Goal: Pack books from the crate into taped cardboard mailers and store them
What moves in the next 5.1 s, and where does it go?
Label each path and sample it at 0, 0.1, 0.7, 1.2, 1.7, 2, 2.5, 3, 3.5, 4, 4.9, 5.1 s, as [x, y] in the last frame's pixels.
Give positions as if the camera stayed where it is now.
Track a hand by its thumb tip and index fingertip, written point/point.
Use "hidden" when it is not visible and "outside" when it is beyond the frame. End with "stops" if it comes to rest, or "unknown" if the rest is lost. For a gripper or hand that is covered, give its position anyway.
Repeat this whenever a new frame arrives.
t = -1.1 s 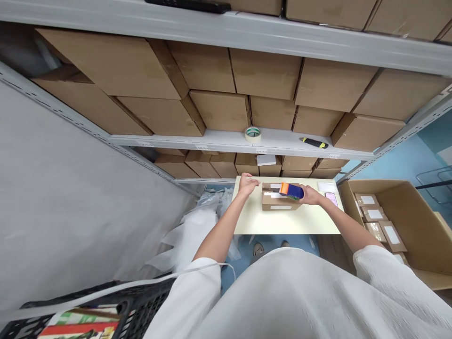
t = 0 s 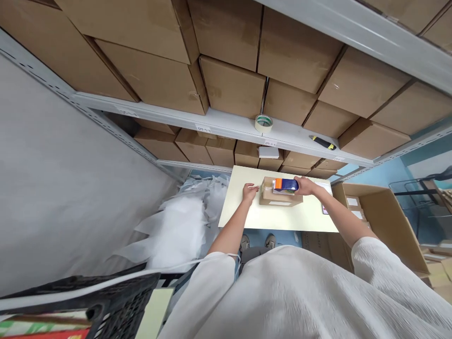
orange and blue tape dispenser: [285, 186] [285, 186] [285, 186] [304, 187] [316, 191] [319, 191] [306, 190] [316, 187] [308, 156] [291, 135] stops
left hand: [260, 186]/[253, 184] [262, 186]/[256, 184] [270, 193]/[272, 177] [268, 195]/[272, 179] [268, 195]/[271, 179] [268, 195]/[271, 179] [268, 195]/[271, 179] [268, 195]/[270, 179] [268, 196]/[272, 181] [269, 196]/[273, 182] [273, 201]/[276, 187] [275, 198]/[276, 187]
right hand: [294, 193]/[294, 185] [295, 194]/[294, 186] [295, 194]/[291, 185] [314, 195]/[311, 189] [328, 198]/[325, 192] [329, 198]/[326, 193] [313, 196]/[310, 190] [316, 193]/[318, 193] [314, 162]/[311, 159] [298, 139]/[296, 132] [278, 201]/[283, 188] [282, 199]/[284, 189]

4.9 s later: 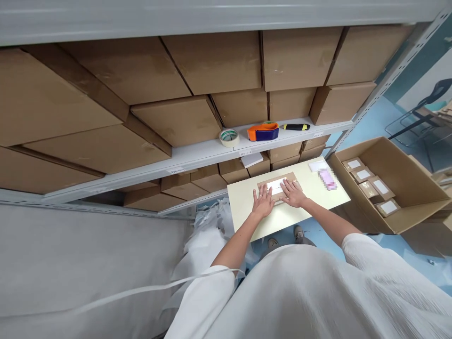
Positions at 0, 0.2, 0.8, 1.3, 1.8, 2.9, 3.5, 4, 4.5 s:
white shipping label: [317, 166] [317, 166] [317, 166] [315, 162] [315, 164] [320, 160] [316, 159] [310, 160] [301, 160]
left hand: [275, 200]/[273, 187] [275, 198]/[272, 186] [310, 177]/[311, 170] [313, 176]/[312, 171] [310, 180]/[310, 176] [321, 162]/[317, 159] [311, 162]/[309, 159] [304, 162]/[301, 158] [304, 161]/[299, 155]
right hand: [279, 199]/[279, 184] [282, 195]/[280, 184] [326, 165]/[322, 165] [321, 164]/[318, 164] [311, 169]/[311, 167] [325, 159]/[324, 160] [333, 157]/[331, 158] [335, 160]/[334, 161] [336, 159]/[333, 155]

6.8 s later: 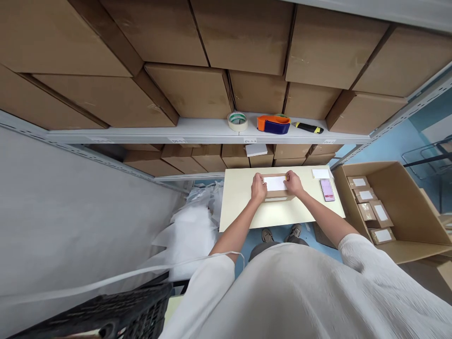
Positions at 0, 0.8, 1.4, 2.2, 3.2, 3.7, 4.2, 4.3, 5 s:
small cardboard mailer box: [275, 186] [275, 185] [275, 187] [336, 187] [387, 204] [355, 189] [344, 183] [344, 183] [346, 186]
white shipping label: [275, 184] [274, 183] [275, 184] [339, 185] [389, 203] [355, 188] [345, 182] stops
left hand: [263, 184]/[264, 179] [270, 191]/[273, 180] [266, 192]/[260, 181] [325, 190]/[323, 176] [374, 201]/[377, 192] [349, 182]/[350, 178] [345, 188]/[345, 186] [345, 189]/[346, 187] [360, 196]/[360, 194]
right hand: [287, 181]/[285, 177] [275, 195]/[276, 180] [288, 190]/[292, 180] [351, 198]/[356, 189] [393, 219]/[401, 218] [356, 199]/[359, 201] [345, 196]/[346, 193] [345, 197]/[345, 194] [366, 205]/[362, 202]

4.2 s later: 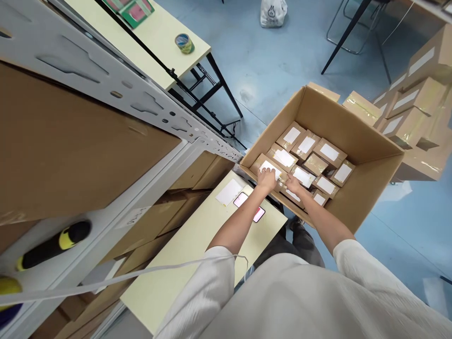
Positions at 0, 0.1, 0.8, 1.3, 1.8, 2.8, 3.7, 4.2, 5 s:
left hand: [274, 180]/[275, 173] [275, 181]/[277, 174] [287, 196]/[289, 187] [272, 239]/[272, 224] [226, 305]/[224, 284] outside outside outside outside
right hand: [284, 181]/[285, 172] [284, 183]/[284, 175] [304, 191]/[299, 186] [291, 216]/[285, 210] [246, 267]/[242, 260] outside outside outside outside

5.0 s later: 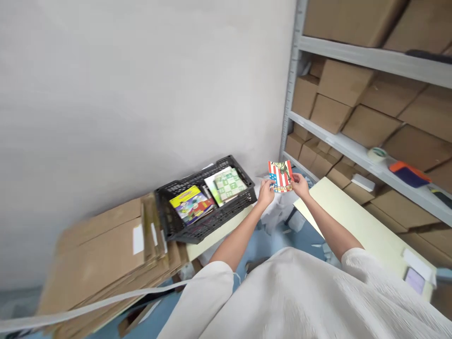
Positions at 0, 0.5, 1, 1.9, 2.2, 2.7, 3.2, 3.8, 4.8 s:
American flag cover book: [280, 176] [322, 199] [327, 204] [327, 205] [327, 207] [329, 205] [329, 205] [332, 207] [324, 201]
left hand: [271, 189]/[276, 183] [312, 205]/[317, 202] [315, 202]/[318, 202] [313, 213]/[323, 212] [314, 207]/[322, 203] [315, 209]/[322, 207] [315, 212]/[322, 208] [325, 212]/[327, 207] [315, 203]/[319, 198]
right hand: [291, 181]/[290, 175] [330, 209]/[329, 202] [337, 211]/[337, 207] [327, 213]/[330, 206] [324, 217]/[327, 212] [332, 212]/[335, 211] [333, 211]/[335, 211] [338, 209]/[339, 212] [328, 211]/[326, 210]

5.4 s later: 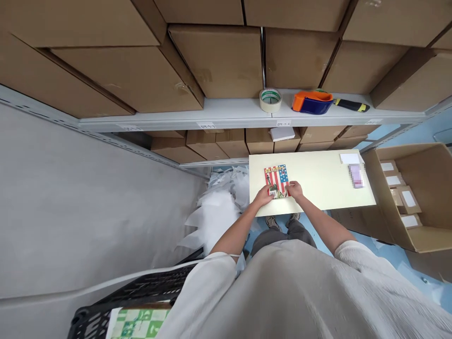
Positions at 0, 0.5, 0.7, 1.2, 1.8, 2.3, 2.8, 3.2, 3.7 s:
American flag cover book: [277, 182] [273, 174] [269, 178] [267, 176] [261, 169] stops
black and yellow utility knife: [351, 105] [351, 105] [351, 105] [351, 105] [351, 105] [351, 105] [346, 105] [352, 106] [346, 170]
left hand: [274, 196]/[273, 185] [271, 179]/[271, 176] [266, 186]/[264, 180] [266, 202]/[267, 189] [264, 191]/[263, 179] [280, 184]/[282, 175] [307, 180]/[308, 173] [317, 183]/[319, 176] [327, 188]/[328, 182]
right hand: [286, 187]/[288, 184] [278, 182]/[275, 182] [275, 190]/[273, 186] [278, 199]/[273, 189] [273, 191]/[267, 182] [321, 158]/[319, 152] [349, 112]/[348, 107] [356, 113]/[355, 108] [346, 177]/[345, 174]

